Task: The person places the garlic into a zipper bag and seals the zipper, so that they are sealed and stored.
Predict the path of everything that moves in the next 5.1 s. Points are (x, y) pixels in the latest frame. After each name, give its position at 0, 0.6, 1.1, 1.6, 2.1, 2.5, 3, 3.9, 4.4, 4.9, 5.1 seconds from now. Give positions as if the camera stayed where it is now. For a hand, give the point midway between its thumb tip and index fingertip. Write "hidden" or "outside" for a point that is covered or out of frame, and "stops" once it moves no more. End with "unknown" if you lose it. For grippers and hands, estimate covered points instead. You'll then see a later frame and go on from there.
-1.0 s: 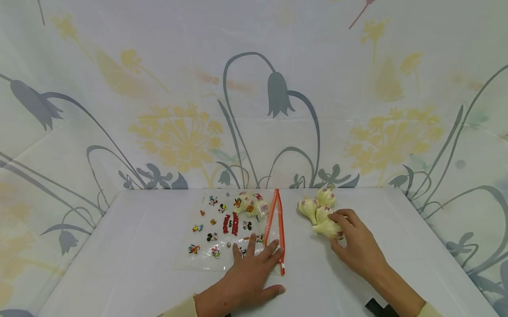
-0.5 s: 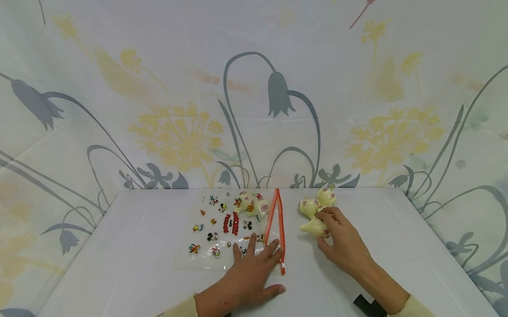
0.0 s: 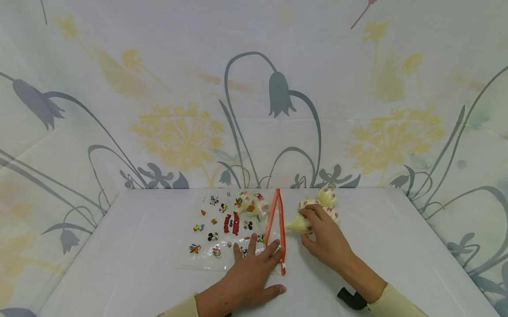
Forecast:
white garlic bulb: (301, 224) (285, 221) (277, 218) (276, 217) (272, 213) (268, 212) stops
right hand: (302, 222) (287, 220) (280, 217) (280, 213) (276, 211) (273, 208) (277, 211) (299, 216) (318, 213) (330, 212) (329, 214)

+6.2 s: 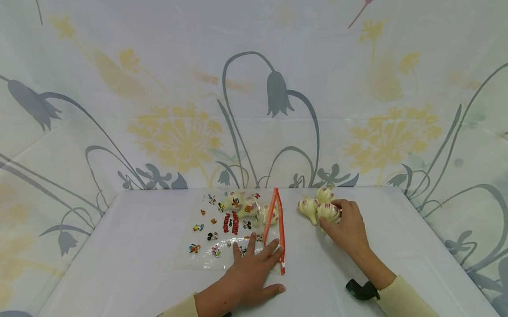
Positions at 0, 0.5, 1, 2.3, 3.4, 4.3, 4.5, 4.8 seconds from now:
white garlic bulb: (328, 213) (319, 213) (302, 217) (281, 221) (271, 216) (259, 210) stops
right hand: (328, 212) (319, 212) (301, 218) (286, 221) (277, 219) (270, 211) stops

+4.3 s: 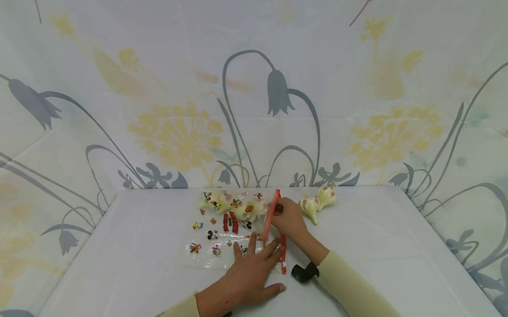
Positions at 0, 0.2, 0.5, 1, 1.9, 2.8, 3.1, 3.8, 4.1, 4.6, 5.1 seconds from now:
white garlic bulb: (310, 207) (310, 207) (310, 207) (310, 207) (308, 206) (308, 210) (307, 211) (296, 217) (288, 221) (282, 220) (277, 219)
right hand: (271, 211) (271, 211) (272, 213) (282, 215) (309, 203) (309, 208) (308, 209) (298, 215) (293, 218) (290, 220) (284, 222)

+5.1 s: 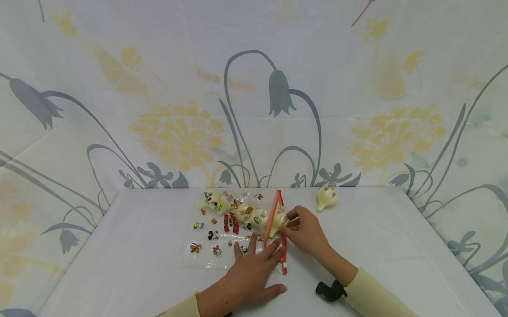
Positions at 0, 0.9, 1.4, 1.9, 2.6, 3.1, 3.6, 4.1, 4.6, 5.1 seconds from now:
white garlic bulb: (278, 219) (268, 212) (263, 209) (258, 207) stops
right hand: (285, 223) (278, 216) (274, 211) (271, 210) (275, 212) (294, 207) (319, 192) (331, 191) (329, 195) (321, 197)

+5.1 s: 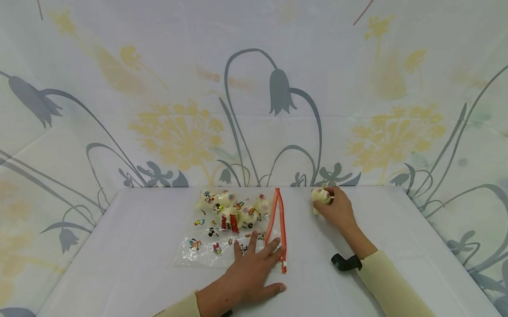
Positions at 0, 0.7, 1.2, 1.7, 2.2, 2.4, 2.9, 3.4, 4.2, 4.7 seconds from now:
white garlic bulb: (320, 198) (299, 207) (282, 216) (279, 216) (275, 213) (271, 212) (266, 211) (262, 210) stops
right hand: (321, 196) (301, 206) (290, 215) (286, 216) (282, 216) (279, 215) (274, 211) stops

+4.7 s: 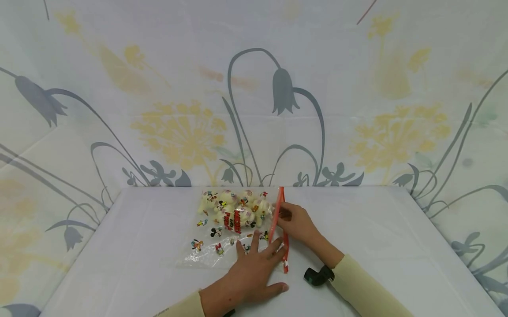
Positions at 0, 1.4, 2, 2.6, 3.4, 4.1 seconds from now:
left hand: (290, 266) (290, 266) (290, 266) (291, 265) (292, 261) (282, 282)
right hand: (275, 212) (290, 221) (297, 230) (296, 243) (298, 248) (294, 257)

